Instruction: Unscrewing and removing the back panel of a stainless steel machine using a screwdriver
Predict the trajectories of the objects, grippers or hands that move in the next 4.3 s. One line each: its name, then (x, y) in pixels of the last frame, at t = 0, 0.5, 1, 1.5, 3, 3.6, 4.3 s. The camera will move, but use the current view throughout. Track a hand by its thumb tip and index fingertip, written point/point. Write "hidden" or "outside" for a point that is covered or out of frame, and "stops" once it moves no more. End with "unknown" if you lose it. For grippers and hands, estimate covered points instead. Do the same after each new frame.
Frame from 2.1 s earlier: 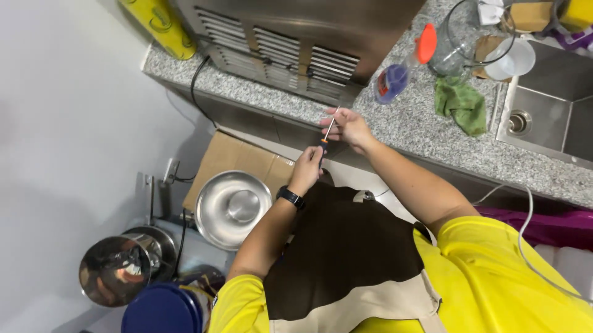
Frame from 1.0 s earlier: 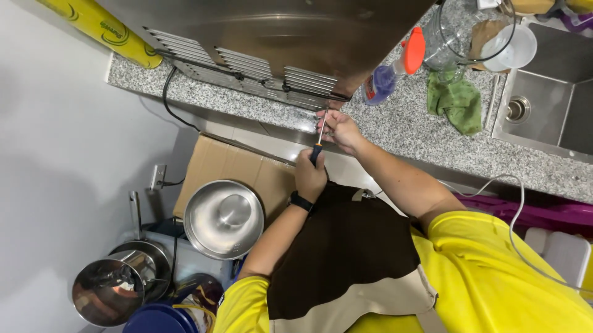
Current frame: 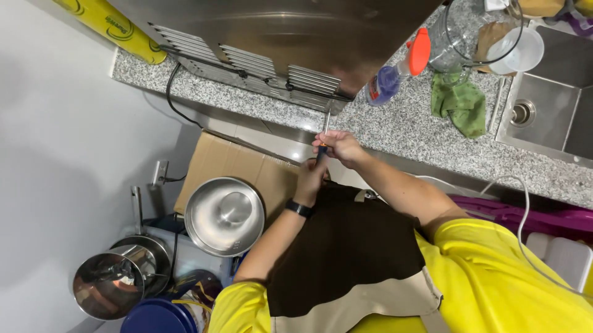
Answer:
left hand: (327, 155)/(326, 167) (313, 157)/(331, 160) (310, 149)/(324, 156) (311, 150)/(321, 158) (307, 147)/(318, 155) (307, 152)/(318, 158) (320, 152)/(312, 155)
right hand: (320, 134)/(315, 135) (324, 150)/(317, 141) (314, 149)/(311, 142) (318, 148)/(314, 137) (331, 120)/(321, 115) (325, 109)/(323, 107) (326, 107)/(323, 105)

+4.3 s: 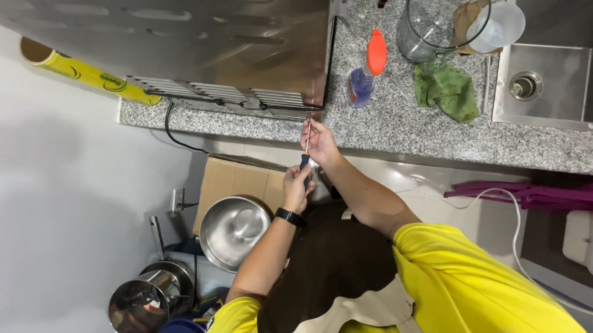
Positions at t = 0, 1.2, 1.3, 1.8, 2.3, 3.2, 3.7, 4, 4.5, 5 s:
left hand: (310, 164)/(304, 168) (300, 164)/(295, 167) (299, 164)/(297, 166) (307, 166)/(299, 167) (306, 156)/(317, 167) (318, 165)/(311, 165) (317, 165)/(305, 162) (307, 161)/(323, 161) (308, 158)/(321, 163) (302, 161)/(317, 167)

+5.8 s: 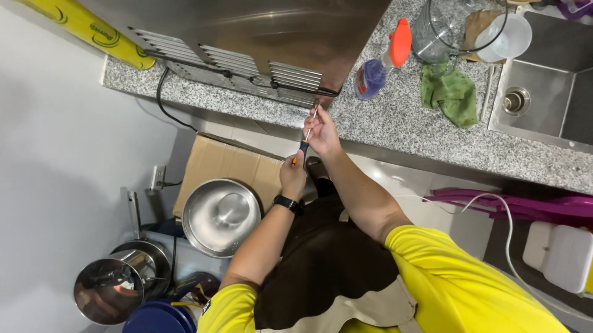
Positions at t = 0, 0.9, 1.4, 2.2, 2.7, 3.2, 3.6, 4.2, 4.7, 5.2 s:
screwdriver with dark blue and orange handle: (305, 143) (305, 147) (346, 158) (345, 159) (280, 155) (186, 122) (175, 110) (170, 108) (180, 107) (182, 108)
left hand: (300, 152)/(301, 157) (299, 155)/(299, 159) (338, 161)/(332, 165) (339, 163)/(333, 164) (283, 167)/(273, 166) (193, 136)/(180, 135) (184, 123)/(171, 120) (175, 121)/(166, 117) (173, 113)/(191, 115) (163, 114)/(188, 118)
right hand: (317, 106)/(314, 106) (315, 109)/(316, 112) (377, 122)/(377, 123) (397, 136)/(398, 136) (384, 123)/(383, 120) (198, 94)/(192, 91) (181, 79)/(176, 78) (178, 77)/(174, 76) (184, 76)/(180, 76) (188, 77)/(184, 76)

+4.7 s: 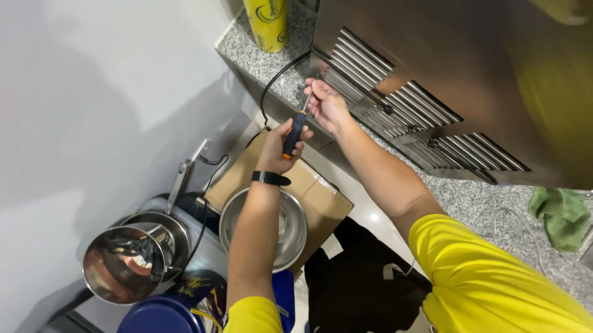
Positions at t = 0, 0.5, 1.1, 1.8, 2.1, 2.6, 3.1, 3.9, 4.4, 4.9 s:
left hand: (292, 118)/(306, 127) (281, 115)/(302, 128) (272, 121)/(295, 129) (297, 133)/(277, 123) (268, 113)/(291, 129) (276, 118)/(293, 130) (279, 117)/(293, 128) (296, 138)/(274, 118) (300, 132)/(275, 117) (288, 118)/(286, 121)
right hand: (313, 82)/(308, 80) (315, 85)/(310, 81) (296, 120)/(291, 107) (294, 103)/(301, 107) (294, 113)/(293, 99) (297, 114)/(298, 104) (294, 112)/(296, 100) (291, 106)/(304, 108) (296, 104)/(302, 106) (314, 87)/(312, 81)

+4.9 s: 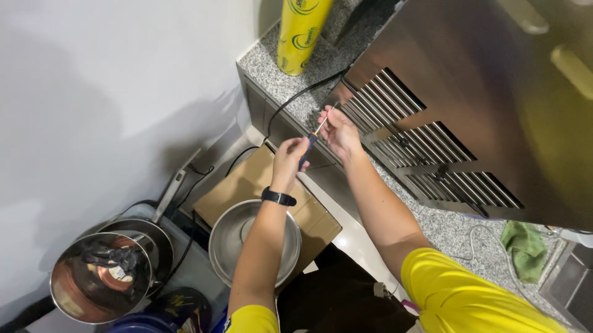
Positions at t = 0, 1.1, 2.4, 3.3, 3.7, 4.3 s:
left hand: (308, 138)/(302, 140) (294, 134)/(289, 131) (297, 133)/(300, 139) (308, 143)/(305, 144) (305, 138)/(306, 142) (308, 144)/(307, 144)
right hand: (328, 112)/(326, 106) (335, 102)/(332, 101) (335, 106)/(332, 104) stops

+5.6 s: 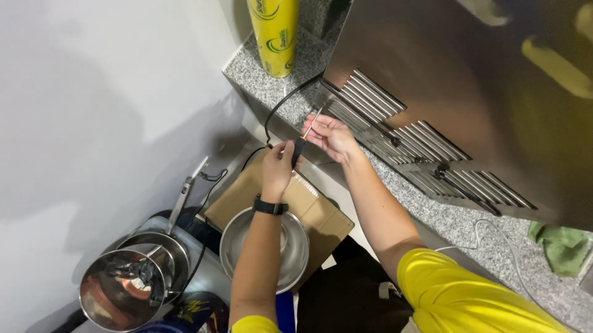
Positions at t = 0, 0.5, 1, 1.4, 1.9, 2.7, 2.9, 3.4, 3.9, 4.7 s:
screwdriver with dark blue and orange handle: (302, 140) (300, 138) (300, 138) (299, 138) (301, 139) (305, 151) (301, 155) (292, 161) (291, 151) (299, 139)
left hand: (291, 142)/(293, 145) (297, 148)/(285, 143) (284, 143)/(282, 142) (291, 146)/(281, 139) (297, 148)/(289, 142) (306, 159)/(306, 164) (305, 166)/(302, 168) (296, 172)/(294, 174) (296, 162)/(285, 156) (297, 151)/(292, 139)
right hand: (312, 123)/(308, 115) (308, 121)/(306, 119) (313, 116)/(310, 110) (315, 108)/(309, 109) (311, 108)/(313, 119) (324, 107)/(318, 104) stops

